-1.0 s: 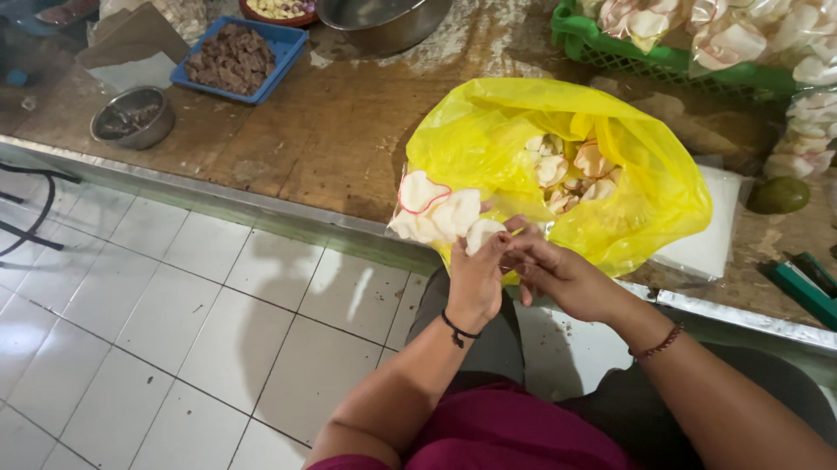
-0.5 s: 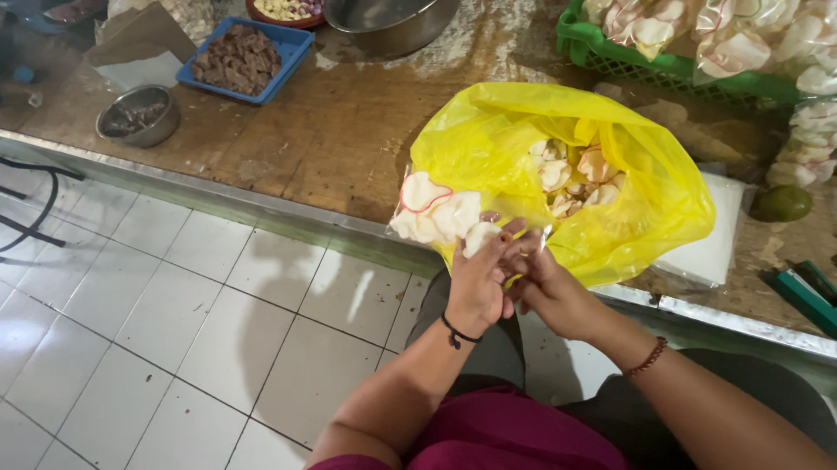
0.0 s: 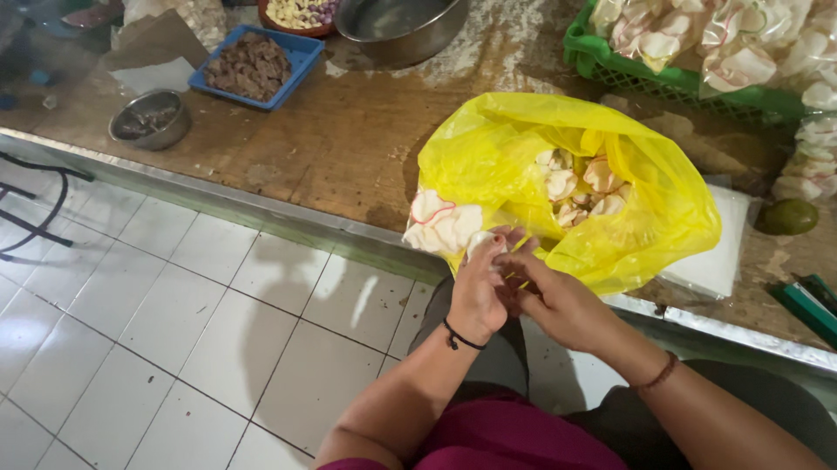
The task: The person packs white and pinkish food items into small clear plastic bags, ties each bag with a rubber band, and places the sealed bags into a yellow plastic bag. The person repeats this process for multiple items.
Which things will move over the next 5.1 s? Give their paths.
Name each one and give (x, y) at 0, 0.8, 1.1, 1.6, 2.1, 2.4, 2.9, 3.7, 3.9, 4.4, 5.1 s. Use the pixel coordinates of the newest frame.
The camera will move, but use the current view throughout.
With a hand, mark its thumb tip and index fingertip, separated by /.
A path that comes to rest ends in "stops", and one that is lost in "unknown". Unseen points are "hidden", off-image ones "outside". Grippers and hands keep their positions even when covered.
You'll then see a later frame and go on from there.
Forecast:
small clear bag of crackers: (449, 228) (397, 211) (388, 204) (397, 200) (401, 201) (396, 206) (411, 219) (436, 222) (444, 227) (459, 239) (456, 240)
white cracker: hidden hidden hidden hidden (556, 170) (558, 181) (538, 245) (523, 258) (531, 249) (522, 245) (497, 238)
left hand: (497, 242)/(505, 233) (439, 217)/(441, 211) (427, 208)/(433, 203) (445, 211)/(453, 204) (453, 207)/(452, 189) (439, 207)/(441, 187) (452, 222)/(460, 195) (482, 238)/(495, 216) (498, 249)/(505, 225) (518, 263)/(516, 244) (512, 255)/(522, 236)
right hand: (524, 296)/(506, 261) (556, 210)/(539, 186) (574, 187)/(565, 177) (550, 186)/(541, 166) (563, 178)/(561, 165) (569, 201)/(565, 188) (566, 241)/(559, 246) (551, 248)/(553, 266) (557, 240)/(557, 258) (547, 245)/(531, 241) (533, 255)/(523, 264)

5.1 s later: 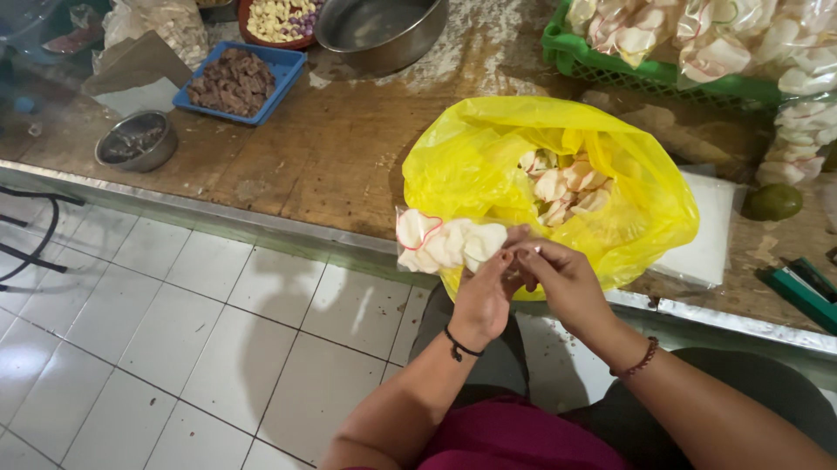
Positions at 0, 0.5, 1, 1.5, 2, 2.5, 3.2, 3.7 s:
small clear bag of crackers: (449, 243) (446, 248) (472, 229) (465, 243) (430, 228) (385, 205) (379, 203) (372, 212)
left hand: (504, 255)/(513, 235) (502, 253)/(507, 224) (492, 248)/(528, 236) (454, 227)/(503, 224) (416, 218)/(444, 210) (369, 202)/(396, 189) (363, 203)/(388, 184) (356, 210)/(382, 189)
right hand: (526, 254)/(517, 264) (509, 272)/(506, 259) (531, 257)/(520, 244) (518, 296)/(503, 279) (510, 270)/(501, 264) (572, 186)/(567, 163) (520, 146)/(527, 151) (566, 170)/(573, 168)

